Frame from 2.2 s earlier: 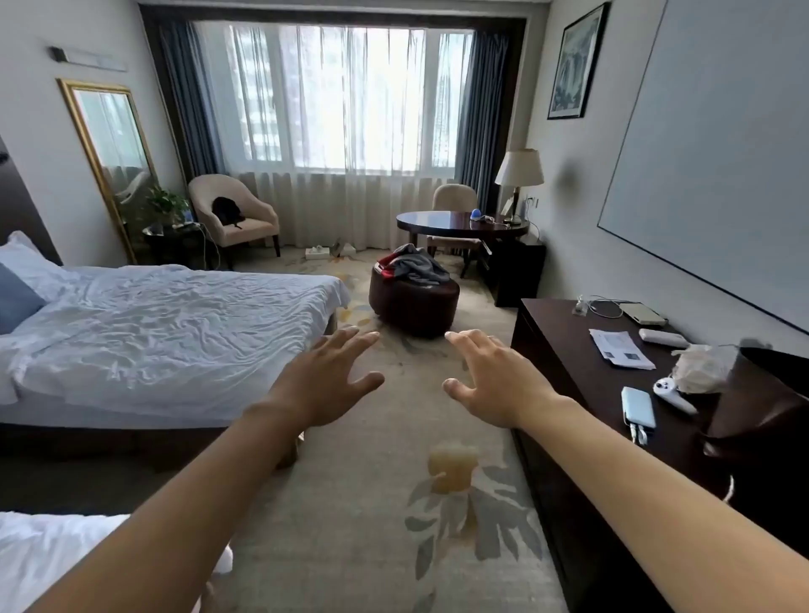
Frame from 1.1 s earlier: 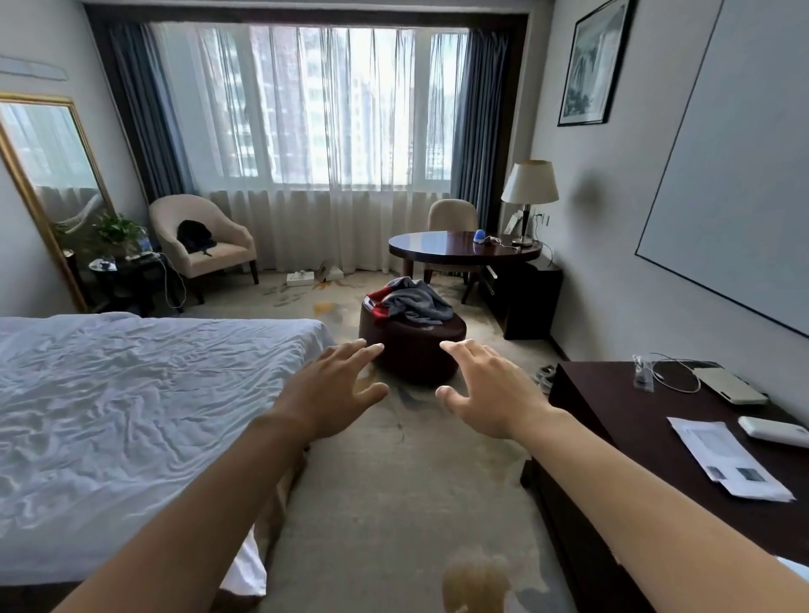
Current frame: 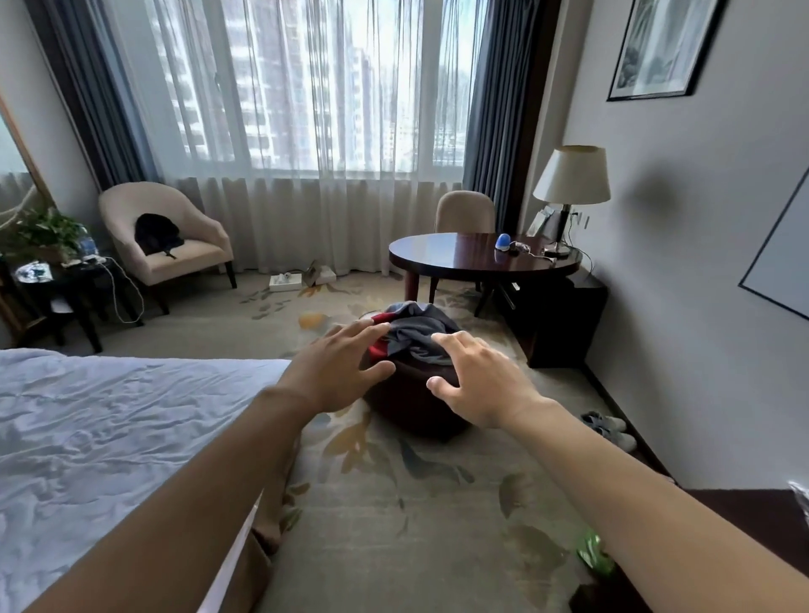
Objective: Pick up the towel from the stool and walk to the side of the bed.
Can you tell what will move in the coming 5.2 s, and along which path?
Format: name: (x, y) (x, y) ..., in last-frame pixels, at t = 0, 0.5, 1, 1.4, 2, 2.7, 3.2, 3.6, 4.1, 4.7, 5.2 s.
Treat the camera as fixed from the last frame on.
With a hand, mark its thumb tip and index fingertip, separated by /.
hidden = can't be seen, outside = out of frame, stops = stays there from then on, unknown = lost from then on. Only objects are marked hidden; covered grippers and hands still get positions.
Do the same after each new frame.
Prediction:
blue-grey towel with red stripe: (412, 332) (412, 332) (412, 332) (412, 332) (412, 332) (412, 332) (411, 329) (409, 318) (400, 288) (386, 280) (385, 274)
left hand: (392, 362)/(388, 318) (388, 288)/(386, 263) (380, 255)/(377, 239) (375, 233)/(374, 221) (385, 236)/(386, 225) (402, 294)/(408, 286) (399, 320)/(404, 319) (397, 308)/(397, 308) (397, 279)/(398, 274) (378, 260)/(379, 257) (376, 261)/(381, 251)
right hand: (428, 376)/(434, 329) (411, 292)/(415, 267) (399, 260)/(403, 243) (395, 238)/(400, 225) (400, 241)/(403, 230) (408, 294)/(412, 286) (412, 322)/(409, 315) (411, 309)/(409, 308) (398, 271)/(395, 270) (389, 273)/(390, 270) (383, 259)/(383, 258)

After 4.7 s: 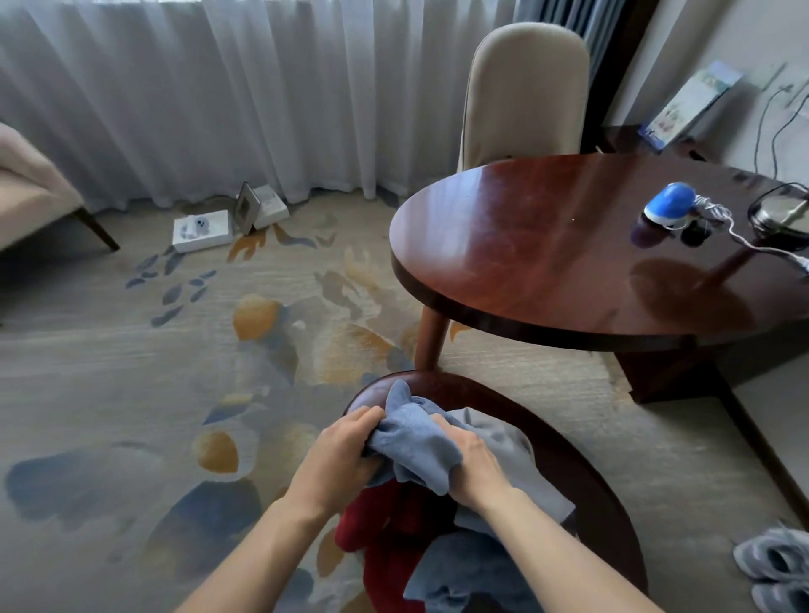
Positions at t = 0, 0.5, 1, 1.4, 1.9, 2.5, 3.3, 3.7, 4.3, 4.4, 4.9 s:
blue-grey towel with red stripe: (415, 487) (414, 489) (403, 481) (357, 467) (299, 541) outside hidden hidden hidden hidden hidden
left hand: (384, 453)/(387, 436) (374, 449)/(392, 401) (369, 432)/(378, 408) (285, 413)/(295, 387) (248, 487)/(231, 438) outside unknown
right hand: (423, 453)/(420, 424) (398, 425)/(397, 412) (425, 462)/(434, 380) (395, 449)/(391, 443) (255, 432)/(255, 438) unknown

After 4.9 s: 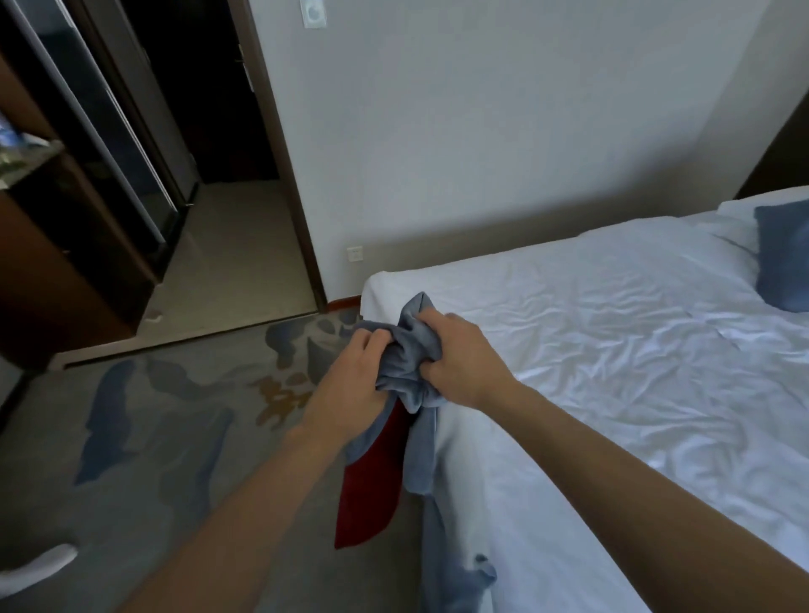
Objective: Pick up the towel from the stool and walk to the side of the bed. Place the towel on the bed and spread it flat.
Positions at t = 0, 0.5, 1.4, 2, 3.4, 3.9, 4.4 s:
blue-grey towel with red stripe: (411, 449) (442, 271) (579, 240) (599, 286) (611, 318) hidden hidden
left hand: (386, 372)/(392, 345) (469, 244)/(476, 222) (627, 240)/(641, 224) (616, 315)/(626, 306) (671, 543)/(754, 571) unknown
right hand: (426, 360)/(416, 331) (503, 230)/(497, 210) (668, 234)/(664, 217) (640, 320)/(644, 309) (690, 579)/outside unknown

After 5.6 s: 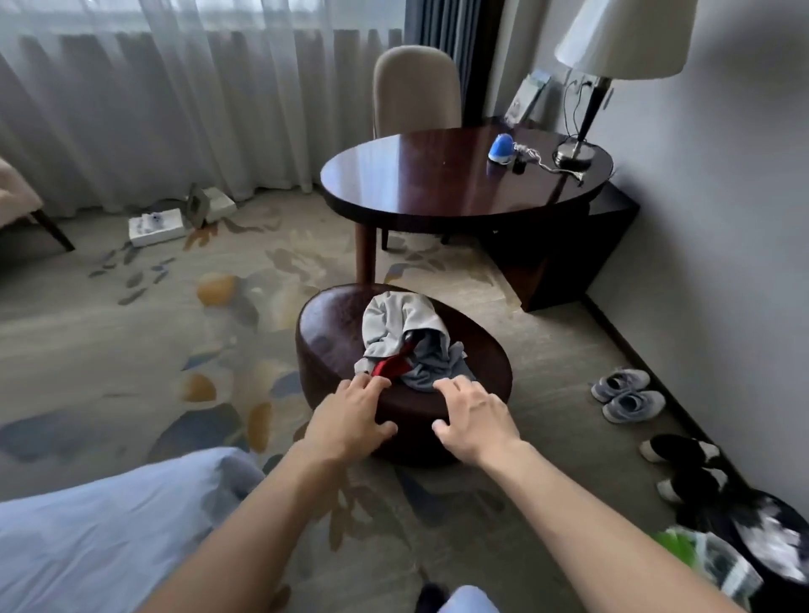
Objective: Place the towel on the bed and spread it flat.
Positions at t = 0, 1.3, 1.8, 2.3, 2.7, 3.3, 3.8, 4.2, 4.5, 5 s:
blue-grey towel with red stripe and light grey backing: (410, 341) (404, 328) (392, 320) (342, 283) (239, 303) outside outside outside outside outside
left hand: (396, 424)/(389, 378) (412, 337)/(404, 313) (381, 319)/(392, 310) (326, 292)/(325, 279) (204, 311)/(203, 300) outside unknown
right hand: (436, 419)/(437, 383) (409, 340)/(407, 309) (402, 315)/(391, 307) (345, 276)/(336, 274) (231, 286)/(212, 287) outside unknown

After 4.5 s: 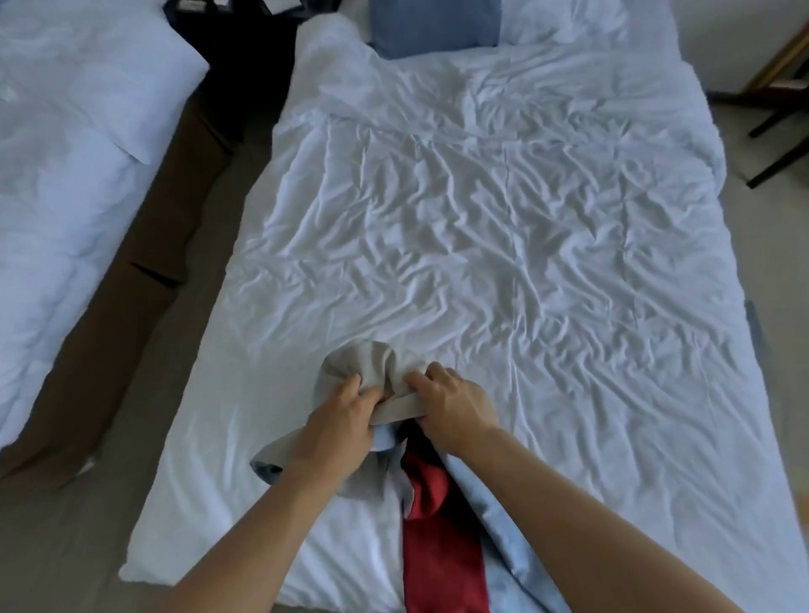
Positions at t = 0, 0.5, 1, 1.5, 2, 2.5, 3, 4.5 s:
blue-grey towel with red stripe and light grey backing: (417, 474) (438, 479) (465, 496) (496, 493) (526, 491) (563, 494) (567, 480) (684, 491)
left hand: (369, 418)/(377, 403) (456, 432)/(464, 402) (522, 463)/(530, 449) (569, 458)/(574, 464) (608, 444)/(609, 452) (620, 417)/(625, 424) (657, 443)/(670, 429) (748, 416)/(749, 415)
right hand: (420, 404)/(410, 378) (481, 446)/(496, 414) (559, 509)/(557, 494) (615, 487)/(605, 482) (646, 494)/(645, 497) (657, 474)/(659, 475) (708, 467)/(698, 464) (771, 475)/(772, 486)

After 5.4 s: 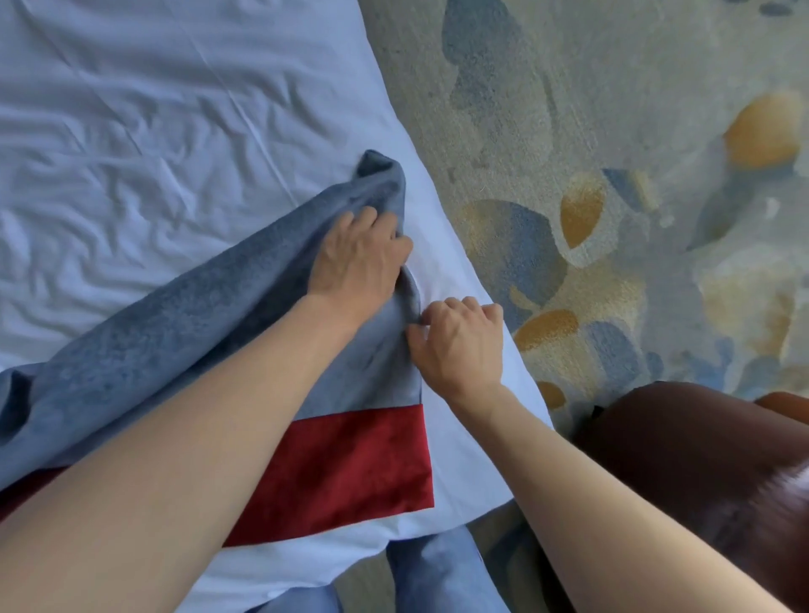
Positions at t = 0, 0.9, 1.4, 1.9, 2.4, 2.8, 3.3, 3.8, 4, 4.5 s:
blue-grey towel with red stripe and light grey backing: (265, 379) (278, 343) (319, 310) (334, 290) (262, 350) (246, 356) (233, 352) (197, 373) (200, 374) (170, 366)
left hand: (389, 252)/(394, 253) (414, 252)/(417, 257) (448, 231)/(449, 238) (467, 213)/(474, 191) (268, 221)/(252, 222) (266, 218)/(258, 210) (213, 240)/(228, 228) (204, 227)/(189, 258) (209, 252)/(199, 254) (131, 272)/(128, 269)
right hand: (422, 324)/(434, 341) (447, 314)/(462, 330) (489, 289)/(501, 301) (517, 279)/(521, 280) (287, 172)/(276, 163) (377, 164)/(366, 161) (290, 208)/(291, 208) (253, 252)/(250, 246) (260, 236)/(254, 235) (238, 172)/(232, 167)

